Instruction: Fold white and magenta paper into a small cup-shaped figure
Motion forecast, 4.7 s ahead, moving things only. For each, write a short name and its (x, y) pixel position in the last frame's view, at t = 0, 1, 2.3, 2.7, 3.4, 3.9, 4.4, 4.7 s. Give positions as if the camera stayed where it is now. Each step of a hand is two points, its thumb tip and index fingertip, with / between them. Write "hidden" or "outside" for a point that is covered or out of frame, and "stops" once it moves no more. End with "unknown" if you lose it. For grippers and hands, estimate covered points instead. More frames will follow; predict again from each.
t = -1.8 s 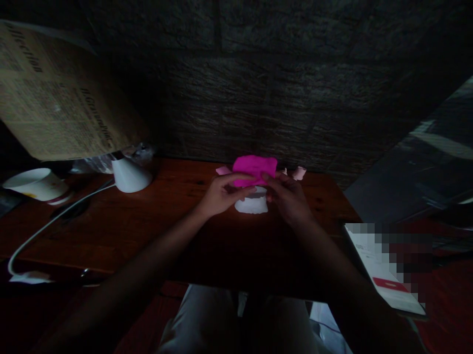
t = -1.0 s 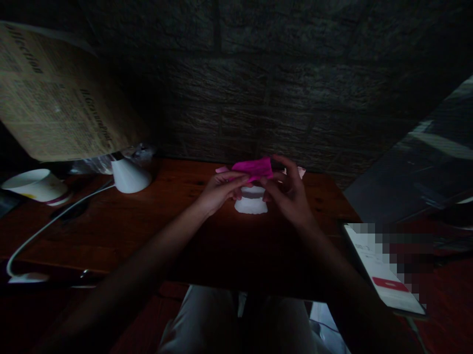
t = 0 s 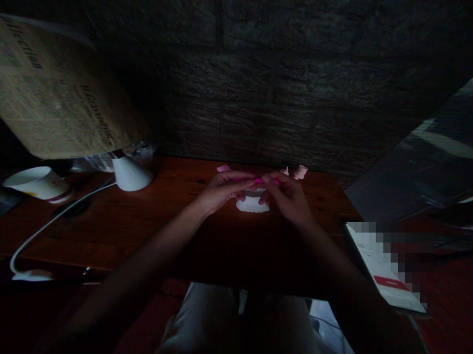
magenta paper sheet: (256, 180) (259, 175) (255, 184) (255, 186) (255, 188) (266, 163) (264, 172) (254, 186)
left hand: (255, 184)/(257, 178) (249, 174)/(232, 154) (241, 174)/(238, 173) (250, 184)/(247, 178) (253, 207)/(256, 185) (252, 209)/(256, 185) (249, 204)/(248, 183) (248, 202)/(248, 179)
right hand: (261, 178)/(256, 182) (271, 176)/(273, 164) (268, 181)/(266, 178) (264, 188)/(262, 178) (270, 182)/(264, 178) (276, 171)/(276, 165) (273, 176)/(270, 169) (268, 195)/(263, 184)

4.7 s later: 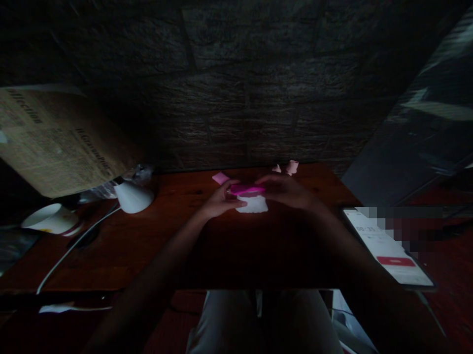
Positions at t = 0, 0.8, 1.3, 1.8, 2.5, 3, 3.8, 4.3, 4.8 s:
magenta paper sheet: (247, 190) (249, 192) (249, 192) (249, 191) (251, 190) (257, 176) (260, 190) (253, 198) (253, 198)
left hand: (244, 206)/(242, 183) (244, 207)/(242, 179) (245, 207)/(240, 177) (244, 208)/(241, 177) (242, 210)/(241, 178) (243, 209)/(241, 175) (244, 209)/(245, 192) (247, 211)/(249, 195) (248, 212)/(252, 198)
right hand: (260, 196)/(254, 187) (262, 205)/(255, 191) (256, 203)/(249, 192) (256, 205)/(249, 190) (262, 179)/(260, 181) (261, 179)/(256, 175) (264, 179)/(262, 187) (256, 194)/(261, 201) unknown

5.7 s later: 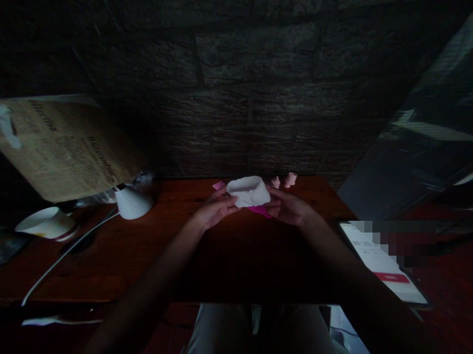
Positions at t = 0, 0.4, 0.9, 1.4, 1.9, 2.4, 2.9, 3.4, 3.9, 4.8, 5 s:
white paper ring: (248, 192) (247, 194) (247, 197) (256, 211) (257, 213) (252, 212) (253, 213) (245, 206) (250, 221) stops
left hand: (237, 199)/(238, 190) (236, 199)/(239, 187) (232, 206)/(238, 188) (236, 223)/(241, 203) (238, 223)/(242, 204) (234, 206)/(238, 196) (244, 199)/(249, 199) (237, 192)/(241, 193) (247, 204)/(251, 206) (249, 206)/(250, 207) (250, 207)/(250, 207)
right hand: (262, 188)/(266, 191) (261, 186)/(257, 187) (261, 188)/(257, 188) (257, 200)/(253, 196) (257, 202)/(252, 194) (255, 200)/(251, 199) (256, 196)/(253, 193) (256, 190)/(253, 198) (253, 193)/(250, 200) (251, 203)/(251, 205) (251, 205)/(250, 204)

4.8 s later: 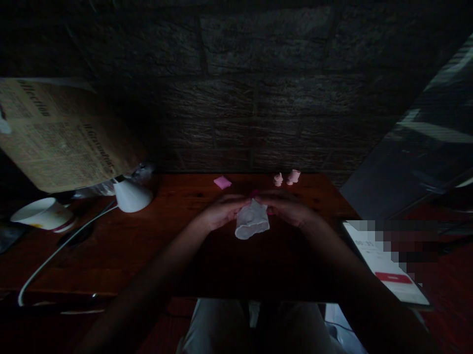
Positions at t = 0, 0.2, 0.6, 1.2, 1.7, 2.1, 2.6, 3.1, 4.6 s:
right hand: (255, 199)/(254, 200) (254, 201)/(253, 200) (255, 201)/(253, 197) (255, 196)/(253, 195) (262, 200)/(257, 189) (259, 201)/(256, 190) (254, 203)/(252, 194) stops

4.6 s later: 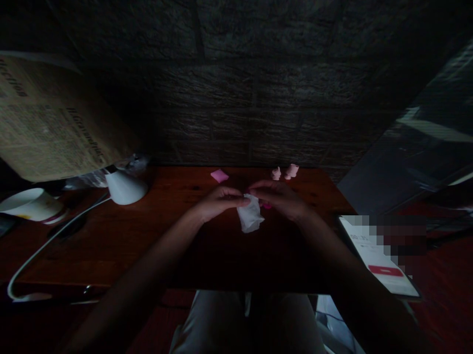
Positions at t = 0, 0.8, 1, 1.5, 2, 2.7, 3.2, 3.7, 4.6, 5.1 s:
magenta paper sheet: (265, 205) (265, 205) (265, 205) (265, 205) (265, 205) (257, 192) (262, 189) stops
white paper ring: (250, 213) (246, 215) (245, 213) (238, 213) (239, 208) (236, 200) (239, 198) (239, 199) (243, 202) (244, 201)
left hand: (250, 203)/(248, 206) (248, 192)/(249, 198) (246, 187)/(248, 196) (244, 184)/(244, 197) (237, 176)/(238, 188) (241, 222)/(237, 177) (244, 219)/(243, 188) (248, 219)/(245, 185) (243, 218)/(247, 189) (250, 218)/(247, 186)
right hand: (250, 194)/(248, 191) (248, 193)/(248, 191) (249, 192)/(249, 190) (247, 189)/(245, 195) (245, 194)/(245, 193) (256, 191)/(254, 188) (258, 198)/(260, 187) (251, 190)/(248, 186) (251, 190)/(248, 185) (258, 188)/(255, 185)

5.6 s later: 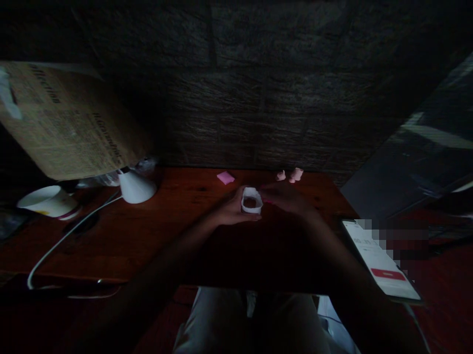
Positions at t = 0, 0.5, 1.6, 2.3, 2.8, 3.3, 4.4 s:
left hand: (259, 220)/(255, 192) (261, 220)/(256, 192) (253, 218)/(258, 191) (252, 196)/(251, 180) (253, 196)/(252, 183) (252, 194)/(251, 184) (254, 200)/(253, 189)
right hand: (260, 193)/(259, 201) (261, 192)/(259, 197) (264, 203)/(255, 195) (258, 206)/(260, 208) (258, 205)/(258, 207) (258, 205)/(252, 198) (259, 195)/(255, 193)

